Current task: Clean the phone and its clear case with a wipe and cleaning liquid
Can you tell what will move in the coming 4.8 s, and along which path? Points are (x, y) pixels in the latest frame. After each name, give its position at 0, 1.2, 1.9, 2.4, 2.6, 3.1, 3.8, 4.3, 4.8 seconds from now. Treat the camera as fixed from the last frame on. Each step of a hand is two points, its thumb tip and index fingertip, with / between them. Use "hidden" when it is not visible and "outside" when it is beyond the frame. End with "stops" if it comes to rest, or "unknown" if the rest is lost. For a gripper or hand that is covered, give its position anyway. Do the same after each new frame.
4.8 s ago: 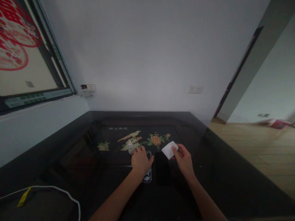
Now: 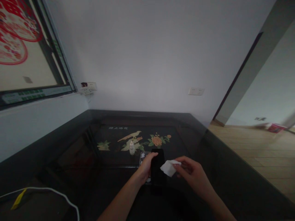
white wipe: (169, 168) (176, 150) (158, 177) (168, 160) (171, 149) (158, 177) (166, 184) (177, 165) (168, 185)
left hand: (157, 153)/(160, 155) (154, 149)/(167, 156) (153, 148)/(165, 153) (154, 149)/(164, 154) (154, 150)/(165, 155) (154, 149)/(165, 154) (159, 151)/(162, 155) unknown
right hand: (173, 165)/(172, 165) (178, 154)/(179, 153) (164, 187)/(157, 181) (171, 160)/(167, 155) (174, 152)/(171, 145) (165, 188)/(153, 177) (171, 182)/(167, 178) (178, 170)/(176, 165) (175, 194)/(164, 187)

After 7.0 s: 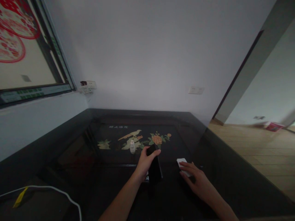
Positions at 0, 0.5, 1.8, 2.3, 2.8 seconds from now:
dark smartphone: (155, 163) (155, 165) (159, 161) (158, 157) (157, 162)
clear patterned phone case: (147, 170) hidden (161, 163) (160, 158) (159, 162)
left hand: (160, 150)/(154, 149) (159, 151)/(153, 148) (153, 152)/(153, 154) (153, 149)/(152, 153) (152, 145)/(150, 149)
right hand: (182, 173)/(179, 169) (155, 164)/(154, 165) (162, 159)/(161, 163) (166, 152)/(164, 155) (163, 168)/(158, 167)

